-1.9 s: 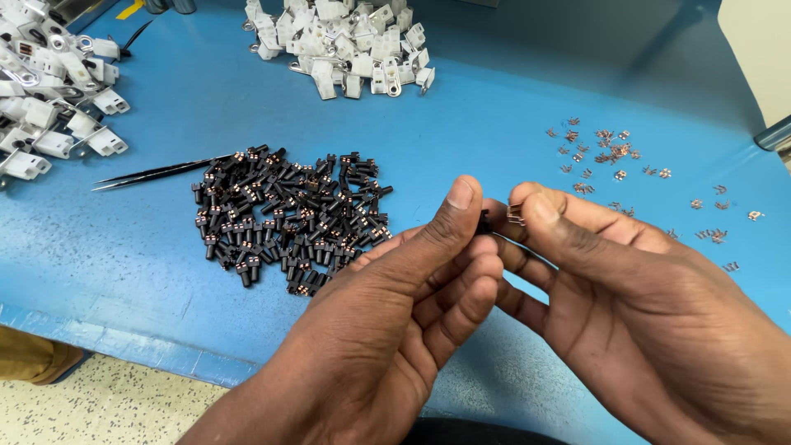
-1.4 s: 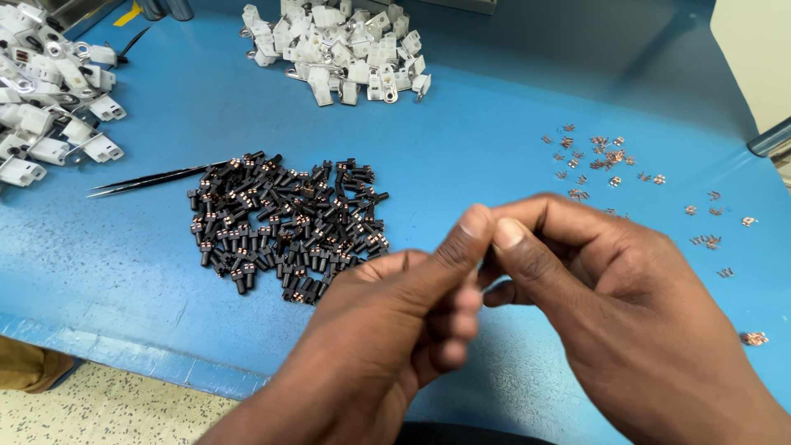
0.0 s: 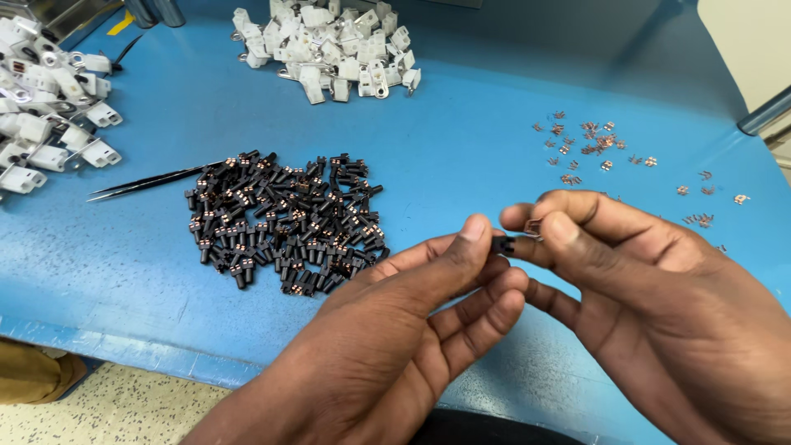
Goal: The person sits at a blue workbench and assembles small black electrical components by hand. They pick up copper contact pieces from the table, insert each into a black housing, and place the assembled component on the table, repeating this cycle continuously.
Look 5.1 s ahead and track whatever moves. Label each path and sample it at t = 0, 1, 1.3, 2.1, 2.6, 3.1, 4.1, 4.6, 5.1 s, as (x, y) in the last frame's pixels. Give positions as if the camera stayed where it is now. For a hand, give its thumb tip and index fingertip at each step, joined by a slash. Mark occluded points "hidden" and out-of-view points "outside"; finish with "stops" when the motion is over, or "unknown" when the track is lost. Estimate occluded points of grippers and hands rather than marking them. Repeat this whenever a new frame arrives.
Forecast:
black plastic housing: (502, 246) (464, 253) (461, 255) hidden hidden hidden hidden hidden hidden
handful of black housings: hidden hidden hidden hidden hidden hidden (414, 348) (432, 364) (461, 352)
left hand: (472, 229)/(496, 254) (484, 282)/(498, 332) (460, 300)/(450, 283) unknown
right hand: (572, 224)/(532, 234) (530, 269)/(528, 271) (473, 273)/(457, 249) (596, 319)/(572, 307) (588, 318)/(567, 306) (575, 329)/(553, 319) (500, 318)/(494, 280) (605, 276)/(628, 293) (657, 268)/(612, 274)

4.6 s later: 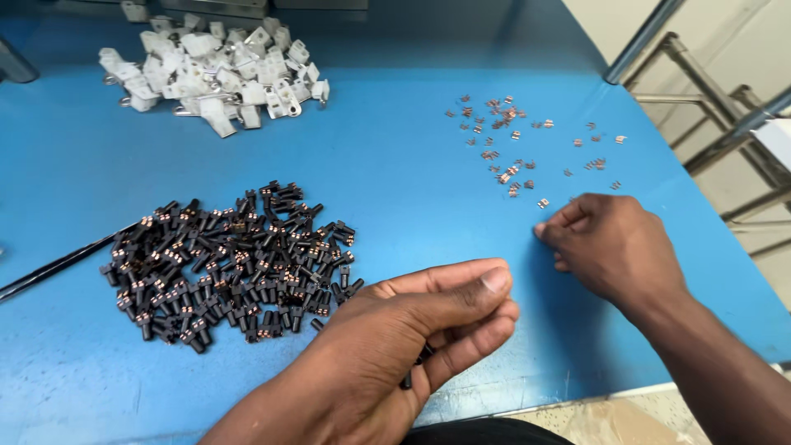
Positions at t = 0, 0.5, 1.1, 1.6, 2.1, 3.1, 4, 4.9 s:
handful of black housings: (418, 361) (441, 342) (389, 347) (389, 321) (441, 324) (436, 317) (407, 315) (427, 328)
black plastic housing: hidden (525, 251) (469, 257) hidden hidden hidden hidden hidden
black plastic housing: hidden hidden hidden hidden (483, 259) (506, 242) (482, 260) hidden
copper contact piece: (629, 267) (629, 267) (629, 267) (629, 267) (609, 283) (519, 233) hidden hidden
left hand: (485, 281)/(496, 281) (493, 255)/(505, 261) (392, 251)/(389, 254) (408, 238)/(432, 269) (461, 254)/(474, 271) (481, 236)/(497, 255) (420, 245)/(424, 258) (464, 263)/(472, 285)
right hand: (539, 232)/(560, 242) (578, 218)/(546, 232) (473, 246)/(464, 253) (640, 276)/(657, 263) (613, 300)/(622, 292) (529, 257)/(521, 224) (495, 257)/(487, 250) (519, 261)/(514, 251)

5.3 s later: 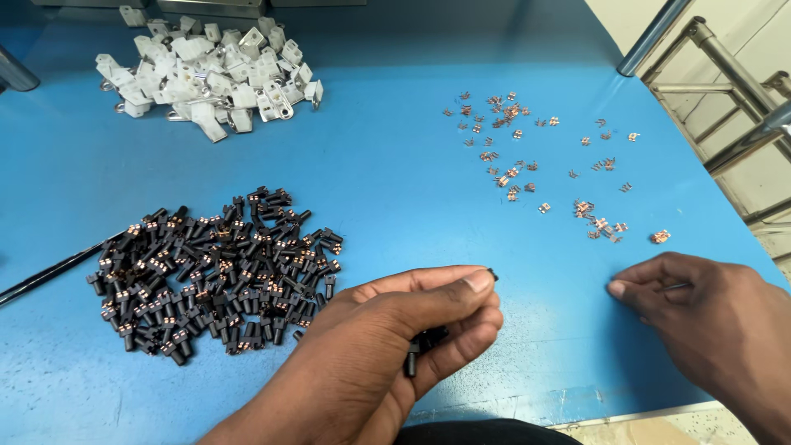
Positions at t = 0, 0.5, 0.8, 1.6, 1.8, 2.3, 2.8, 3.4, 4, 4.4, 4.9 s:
handful of black housings: (424, 344) (429, 348) (435, 345) (422, 343) (429, 378) (387, 330) (402, 346) (397, 360) (435, 330) (422, 335) (334, 325)
black plastic housing: (491, 274) (500, 272) (506, 270) (486, 263) (483, 318) hidden hidden hidden hidden hidden hidden
copper contact piece: hidden (619, 283) (524, 246) hidden hidden hidden hidden hidden hidden hidden hidden
black plastic housing: hidden hidden hidden hidden hidden hidden hidden (463, 288) (487, 251) (481, 253) (458, 265)
copper contact piece: (544, 208) (544, 208) (544, 208) (544, 208) (544, 208) (541, 207) hidden hidden (491, 245) hidden hidden
left hand: (471, 282)/(478, 293) (472, 277)/(492, 289) (479, 271)/(500, 289) (452, 272)/(478, 284) (471, 298)/(493, 328) (374, 277)/(405, 291) (415, 274)/(433, 285) (446, 275)/(459, 291) (467, 236)/(496, 259) (460, 229)/(485, 265) (309, 286)/(345, 286)
right hand: (622, 293)/(635, 292) (624, 289)/(627, 280) (552, 255)/(542, 236) (508, 275)/(495, 248) (507, 296)/(496, 285) (549, 212)/(559, 211) (556, 254)/(573, 245) (571, 283)/(581, 272) (540, 224)/(522, 258) (511, 223)/(477, 251) (483, 266)/(488, 260)

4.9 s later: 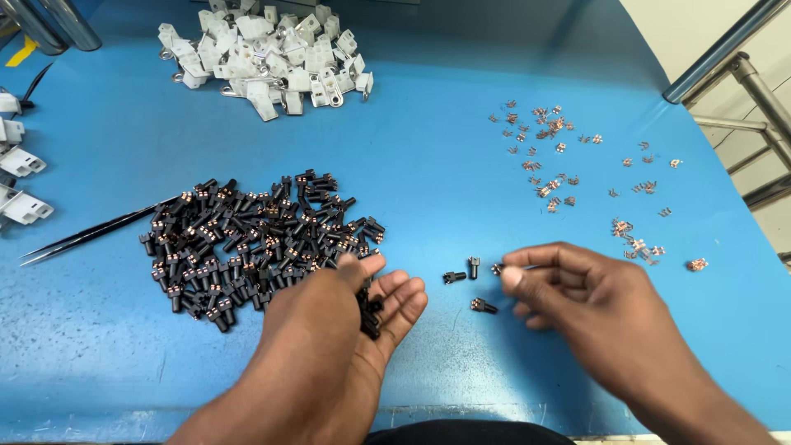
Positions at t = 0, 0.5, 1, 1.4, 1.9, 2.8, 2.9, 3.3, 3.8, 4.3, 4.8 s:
handful of black housings: (368, 313) (398, 322) (441, 324) (444, 316) (443, 316) (413, 307) (418, 321) (425, 310) (453, 297) (444, 304) (438, 310)
black plastic housing: hidden (434, 262) (491, 249) (494, 239) (498, 234) (527, 254) stops
copper contact piece: (570, 200) (570, 200) (556, 210) (542, 220) hidden hidden hidden hidden hidden hidden hidden
black plastic housing: hidden hidden hidden hidden hidden (433, 263) (451, 265) (478, 252) (505, 218) (526, 265) hidden
copper contact piece: hidden hidden hidden hidden hidden (552, 230) (552, 230) (545, 228) (516, 215) hidden hidden
left hand: (349, 271)/(382, 276) (419, 247)/(443, 265) (467, 242)/(484, 273) (471, 227)/(490, 265) (478, 221)/(505, 248) (419, 253)/(444, 271) (434, 254)/(450, 276) (459, 246)/(472, 260) (477, 226)/(500, 225) (474, 271)/(467, 307) (440, 264)/(464, 280)
right hand: (518, 273)/(521, 268) (584, 234)/(570, 226) (542, 215)/(546, 213) (567, 215)/(537, 224) (532, 226)/(483, 242) (594, 249)/(584, 241) (594, 254)/(591, 245) (547, 237)/(552, 233) (545, 196)/(514, 234) (546, 246)/(522, 259) (555, 208)/(557, 194)

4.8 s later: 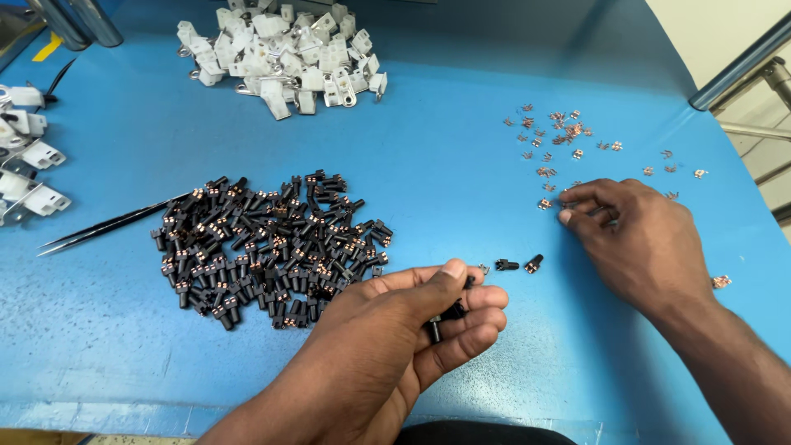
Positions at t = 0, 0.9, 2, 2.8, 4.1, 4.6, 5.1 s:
handful of black housings: (442, 318) (457, 294) (442, 327) (410, 329) hidden (448, 316) (371, 338)
black plastic housing: (467, 282) (508, 216) (513, 252) stops
copper contact piece: (562, 205) (523, 214) hidden hidden hidden hidden hidden
black plastic housing: hidden hidden hidden hidden (525, 277) (534, 316) hidden
copper contact piece: hidden hidden hidden (569, 278) (534, 271) hidden hidden
left hand: (446, 271)/(471, 288) (479, 213)/(503, 228) (453, 270)/(471, 278) (451, 272)/(465, 281) (496, 280)/(522, 286) (502, 313)/(493, 320) (373, 295)/(395, 283)
right hand: (568, 216)/(571, 202) (551, 201)/(507, 214) (642, 229)/(633, 230) (622, 308)/(618, 294) (580, 271)/(549, 274) (569, 305)/(535, 316) (531, 318)/(540, 318)

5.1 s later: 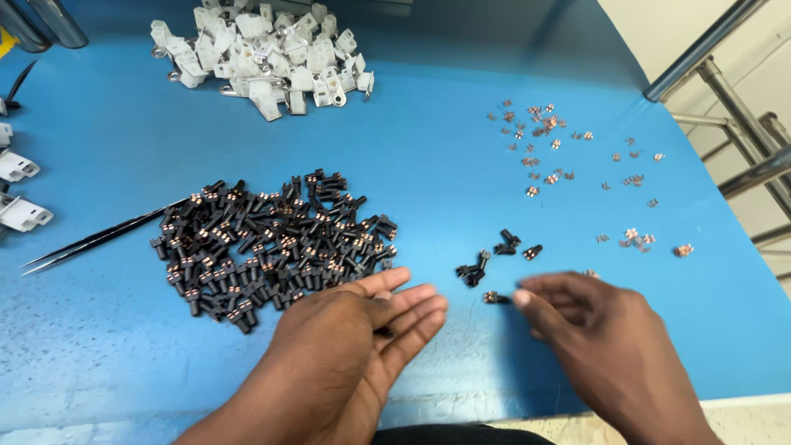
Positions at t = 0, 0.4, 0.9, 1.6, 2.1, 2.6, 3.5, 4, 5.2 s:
handful of black housings: (383, 330) (382, 366) (391, 387) hidden hidden hidden hidden hidden hidden
black plastic housing: hidden hidden (445, 328) (572, 307) (539, 287) (492, 286) stops
copper contact piece: (591, 274) (591, 274) (553, 289) (568, 302) hidden hidden hidden hidden hidden
black plastic housing: hidden hidden hidden hidden hidden hidden hidden (496, 286) (511, 324)
copper contact piece: hidden hidden hidden hidden hidden (561, 259) (528, 245) (537, 276) (524, 331)
left hand: (384, 287)/(399, 275) (392, 313)/(414, 330) (424, 329)/(439, 340) (549, 314)/(546, 306) (483, 335)/(467, 347) (455, 312)/(444, 314) (411, 292)/(426, 309) (473, 284)/(487, 299) (482, 324)/(494, 324)
right hand: (529, 297)/(534, 297) (487, 246)/(505, 217) (554, 298)/(558, 286) (600, 294)/(570, 303) (541, 292)/(534, 294) (626, 264)/(620, 242) (532, 258)/(545, 262) (567, 261)/(536, 277) (543, 309)/(523, 321)

